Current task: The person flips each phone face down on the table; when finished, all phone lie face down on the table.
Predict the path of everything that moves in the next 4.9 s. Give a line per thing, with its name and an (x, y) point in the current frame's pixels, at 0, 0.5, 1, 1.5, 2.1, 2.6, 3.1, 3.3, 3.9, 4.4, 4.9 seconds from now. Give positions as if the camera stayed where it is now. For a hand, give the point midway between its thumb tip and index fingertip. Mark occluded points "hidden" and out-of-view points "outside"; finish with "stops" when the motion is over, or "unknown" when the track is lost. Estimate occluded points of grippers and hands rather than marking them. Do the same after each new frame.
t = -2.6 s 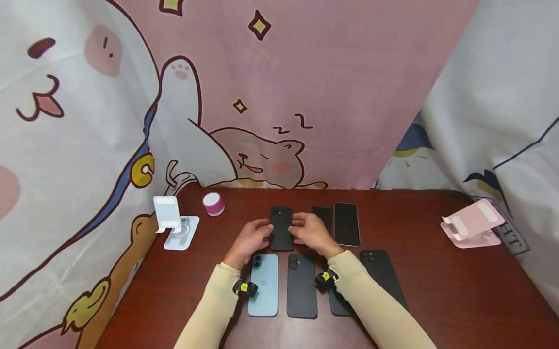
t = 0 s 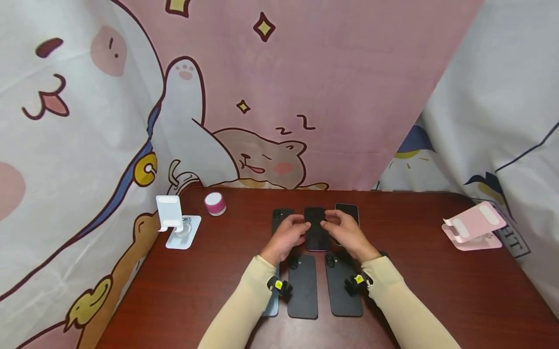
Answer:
left hand: (314, 221) (312, 218) (315, 219) (326, 222) (316, 221) (314, 221) (311, 220) (311, 221) (314, 218) (313, 218) (330, 213)
right hand: (330, 217) (328, 220) (321, 218) (326, 218) (327, 212) (325, 212) (330, 219) (330, 220) (329, 223) (330, 223) (346, 214)

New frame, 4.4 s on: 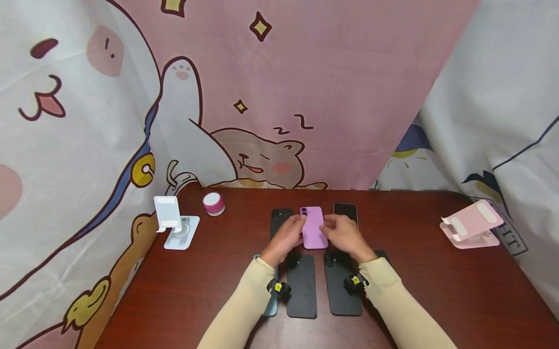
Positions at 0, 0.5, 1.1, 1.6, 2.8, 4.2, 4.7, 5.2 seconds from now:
left hand: (311, 217) (328, 213) (346, 214) (346, 214) (355, 220) (343, 215) (348, 221) (351, 221)
right hand: (328, 222) (344, 213) (360, 215) (362, 216) (355, 216) (365, 210) (365, 218) (363, 221)

